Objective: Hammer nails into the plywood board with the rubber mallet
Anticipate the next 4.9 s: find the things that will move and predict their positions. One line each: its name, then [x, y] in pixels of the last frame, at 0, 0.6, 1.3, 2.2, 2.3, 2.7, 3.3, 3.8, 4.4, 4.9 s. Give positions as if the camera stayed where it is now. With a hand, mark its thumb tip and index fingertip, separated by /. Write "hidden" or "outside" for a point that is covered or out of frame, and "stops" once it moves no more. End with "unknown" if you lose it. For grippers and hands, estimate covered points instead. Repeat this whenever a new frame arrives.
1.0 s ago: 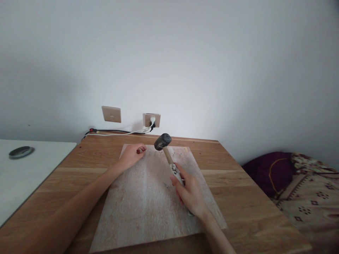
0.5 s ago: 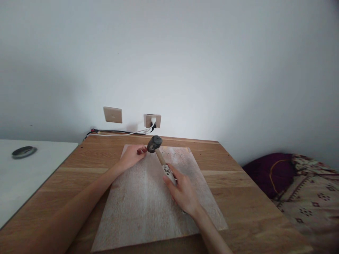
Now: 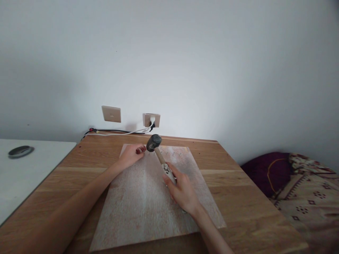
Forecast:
rubber mallet with black head: [166, 168] [162, 169] [159, 171] [186, 174] [185, 174] [174, 173] [159, 171] [152, 170] [167, 182] [178, 195]
left hand: [143, 154]/[146, 152] [145, 154]/[146, 149] [142, 153]/[146, 147] [166, 181]/[167, 185] [157, 168]/[161, 170] [139, 153]/[140, 154] [139, 154]/[138, 154] [139, 154]/[140, 149] stops
right hand: [164, 174]/[161, 164] [161, 177]/[159, 164] [159, 178]/[158, 165] [182, 180]/[182, 169] [181, 181]/[180, 170] unknown

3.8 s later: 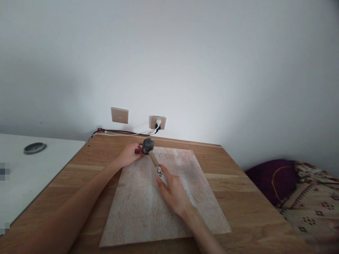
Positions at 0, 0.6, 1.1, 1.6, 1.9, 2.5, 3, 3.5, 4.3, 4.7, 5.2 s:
rubber mallet with black head: [159, 171] [174, 182] [185, 195] [196, 184] stops
plywood board: [164, 187] [164, 187] [164, 187] [163, 188] [170, 185] [218, 183] [202, 180] [173, 180] [171, 180] [169, 178] [169, 178]
left hand: [145, 155]/[146, 150] [145, 155]/[147, 149] [146, 155]/[147, 149] [132, 157]/[136, 149] [141, 159]/[146, 149] [189, 166]/[189, 162] [182, 164]/[180, 161] [151, 151]/[148, 153] [152, 151]/[154, 148] [152, 151]/[152, 151] [151, 135]/[152, 137]
right hand: [159, 179]/[157, 165] [171, 186]/[169, 175] [178, 193]/[175, 194] [192, 215]/[191, 196] [209, 216]/[211, 197] [271, 214]/[272, 207] [260, 224]/[249, 211] [214, 203]/[210, 192] [191, 171]/[189, 170] [190, 147]/[191, 147] [190, 147]/[186, 147]

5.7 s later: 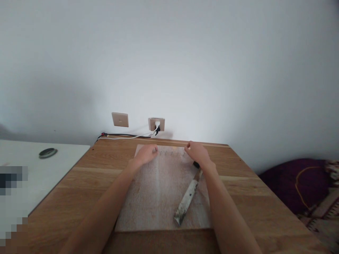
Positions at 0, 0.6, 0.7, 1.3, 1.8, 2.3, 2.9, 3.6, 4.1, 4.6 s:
bunch of small metal nails: hidden hidden hidden hidden hidden hidden hidden [167, 160] [170, 165] [174, 172]
left hand: [156, 153]/[157, 153] [157, 141]/[153, 145] [158, 143]/[154, 146] [162, 152]/[162, 153] [163, 141]/[160, 145] [168, 155]/[165, 157] [168, 146]/[164, 150] [171, 152]/[170, 156] [172, 171]/[177, 174] [176, 197]/[176, 192]
right hand: [186, 148]/[186, 149] [183, 152]/[185, 153] [183, 153]/[185, 154] [180, 137]/[183, 143] [179, 153]/[178, 155] [179, 143]/[178, 149] [173, 153]/[173, 153] [168, 152]/[162, 147] [169, 144]/[166, 140] [194, 136]/[190, 132]

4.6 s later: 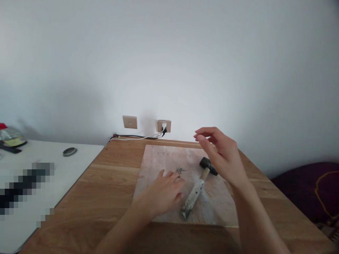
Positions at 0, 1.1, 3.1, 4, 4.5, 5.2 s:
rubber mallet with black head: [199, 186] [199, 186] [199, 186] [215, 170] stops
plywood board: [177, 179] [141, 174] [177, 183] stops
left hand: [182, 193]/[182, 188] [94, 201]/[99, 194] unknown

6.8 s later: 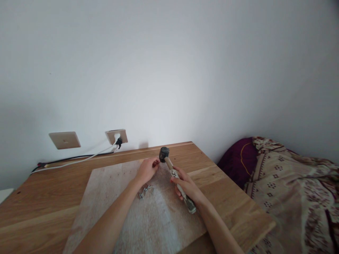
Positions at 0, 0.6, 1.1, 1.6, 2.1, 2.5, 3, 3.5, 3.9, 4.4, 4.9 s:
left hand: [158, 165]/[161, 165] [160, 166]/[161, 165] [158, 166]/[161, 165] [159, 167]/[162, 165] [159, 166]/[161, 161] [158, 167]/[160, 159] [158, 167]/[160, 160] [152, 176]/[153, 173] [147, 190]/[147, 191] [150, 166]/[152, 165] [150, 167]/[152, 168]
right hand: [170, 177]/[170, 167] [170, 179]/[169, 172] [171, 180]/[170, 171] [171, 180]/[169, 172] [171, 179]/[171, 178] [173, 184]/[173, 183] [172, 185]/[170, 177] [173, 181]/[173, 180] [173, 180]/[177, 183] [172, 181]/[174, 182] [171, 181]/[173, 182]

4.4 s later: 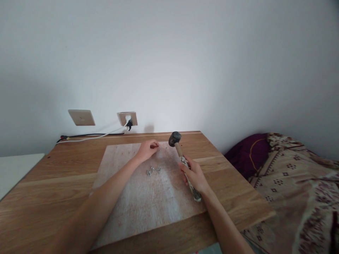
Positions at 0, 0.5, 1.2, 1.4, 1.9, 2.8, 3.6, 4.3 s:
rubber mallet with black head: [184, 162] [183, 162] [181, 163] [179, 164] [175, 165] [176, 164] [178, 163] [173, 160]
left hand: [158, 148]/[159, 148] [158, 150]/[160, 151] [159, 150]/[161, 149] [158, 150]/[162, 146] [156, 150]/[161, 145] [157, 150]/[160, 145] [156, 154]/[160, 154] [152, 151]/[156, 149]
right hand: [178, 163]/[180, 164] [178, 163]/[178, 164] [176, 164]/[177, 165] [174, 166]/[174, 167] [172, 168]/[169, 163] [172, 167]/[170, 161] [173, 165]/[173, 163] [167, 162]/[168, 163]

